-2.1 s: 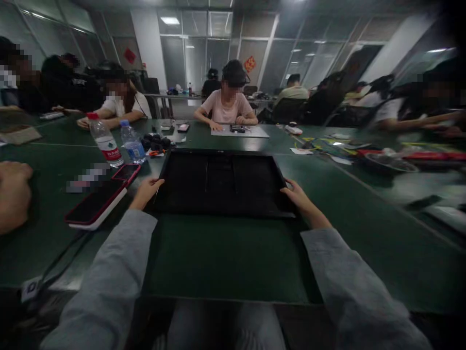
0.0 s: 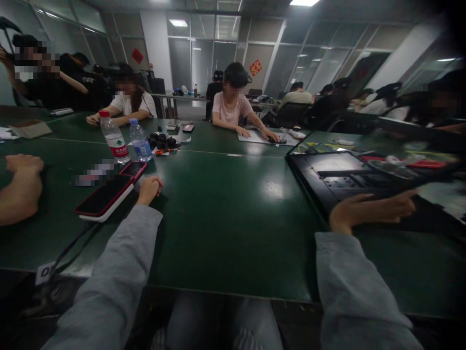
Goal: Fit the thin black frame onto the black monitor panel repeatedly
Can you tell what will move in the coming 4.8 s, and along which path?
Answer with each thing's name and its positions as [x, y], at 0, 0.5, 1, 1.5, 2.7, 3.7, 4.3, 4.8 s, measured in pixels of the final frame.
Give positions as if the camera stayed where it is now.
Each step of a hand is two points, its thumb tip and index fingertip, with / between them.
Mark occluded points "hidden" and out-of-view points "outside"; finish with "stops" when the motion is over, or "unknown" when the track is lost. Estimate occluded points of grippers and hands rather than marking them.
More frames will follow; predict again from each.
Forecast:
thin black monitor frame: [309, 160] [288, 147] [232, 158] [223, 179] [225, 179] [202, 107] [195, 87] [226, 142]
black monitor panel: [357, 187] [357, 187] [357, 187] [357, 187] [357, 187] hidden [288, 170] [225, 178]
left hand: [157, 186]/[161, 186] [160, 178]/[165, 177] [168, 171]/[164, 168] [169, 182]/[167, 183] [192, 197]/[188, 190] [173, 168]/[167, 173] [169, 167]/[163, 172] [181, 176]/[173, 173]

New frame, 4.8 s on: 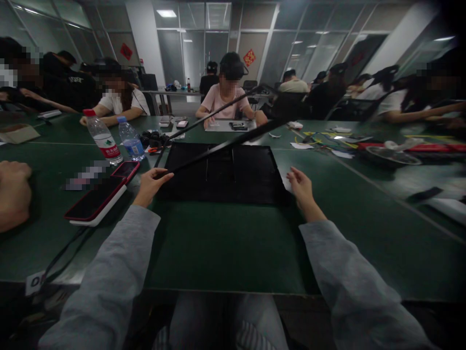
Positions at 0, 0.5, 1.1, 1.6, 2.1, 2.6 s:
thin black monitor frame: [218, 136] [221, 165] [220, 173] stops
left hand: [174, 174]/[167, 172] [181, 190]/[173, 185] [182, 188]/[178, 185] [164, 178]/[163, 180] [162, 174]/[164, 181] [164, 173]/[157, 167]
right hand: [289, 171]/[288, 167] [277, 179]/[282, 163] [280, 185]/[280, 170] [280, 185]/[280, 171] [279, 183]/[279, 171] [286, 175]/[286, 171]

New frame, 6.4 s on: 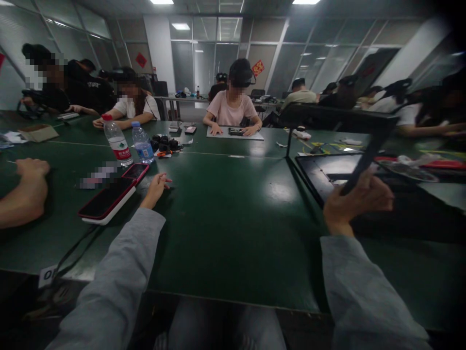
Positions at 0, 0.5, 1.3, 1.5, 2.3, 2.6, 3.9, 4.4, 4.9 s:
thin black monitor frame: [331, 151] [253, 151] [222, 176] [224, 177] [223, 184] [223, 183] [215, 117] [220, 121] [229, 157]
black monitor panel: [371, 192] [371, 192] [371, 192] [371, 192] [371, 192] [371, 192] hidden hidden [234, 177]
left hand: [167, 173]/[167, 174] [171, 171]/[162, 165] [165, 182]/[164, 175] [170, 184]/[167, 178] [173, 185]/[170, 181] [193, 194]/[190, 181] [177, 175]/[170, 178] [177, 177]/[170, 180] [185, 187]/[177, 183]
right hand: [331, 185]/[357, 168] [313, 180]/[336, 165] [274, 190]/[276, 181] [280, 190]/[279, 181] unknown

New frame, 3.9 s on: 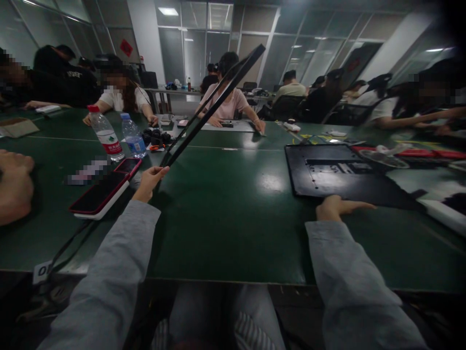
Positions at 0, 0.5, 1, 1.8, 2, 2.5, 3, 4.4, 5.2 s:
thin black monitor frame: [208, 109] [213, 114] [222, 149] [230, 162] [231, 167] [230, 167] [225, 166] [223, 169] [221, 173]
left hand: [171, 168]/[164, 172] [172, 170]/[164, 174] [180, 180]/[172, 177] [193, 187]/[186, 182] [194, 187]/[189, 183] [187, 175]/[178, 165] [170, 178]/[170, 168] [167, 174]/[166, 172] [167, 172]/[163, 181]

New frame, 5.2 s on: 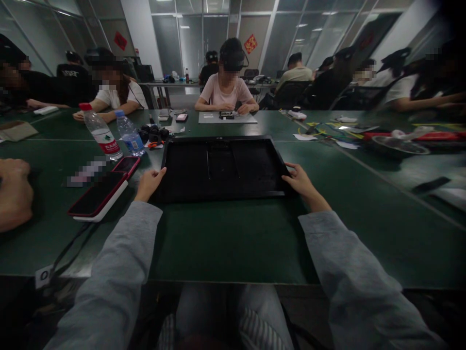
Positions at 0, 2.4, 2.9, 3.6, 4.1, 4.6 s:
thin black monitor frame: [222, 168] hidden hidden [274, 130] [222, 159] [220, 167]
black monitor panel: [222, 169] hidden [349, 161] stops
left hand: [165, 170]/[162, 179] [147, 178]/[150, 175] [148, 177]/[151, 176] [159, 166]/[156, 162] [162, 169]/[162, 168] [164, 175]/[164, 175]

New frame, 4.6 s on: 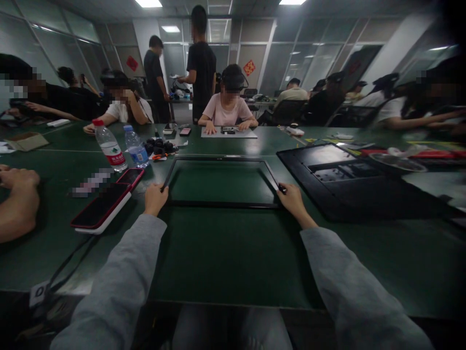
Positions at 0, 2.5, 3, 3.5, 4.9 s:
thin black monitor frame: [222, 181] [228, 159] [221, 144] [228, 143] [228, 175]
black monitor panel: [344, 179] [353, 181] [332, 175] [245, 173] [227, 178]
left hand: [167, 188]/[167, 187] [185, 188]/[178, 188] [181, 181]/[174, 183] [181, 182]/[173, 182] [180, 182]/[172, 174]
right hand: [279, 191]/[277, 185] [369, 203]/[419, 201] [335, 204]/[370, 207] [285, 187]/[288, 174] [283, 190]/[285, 178]

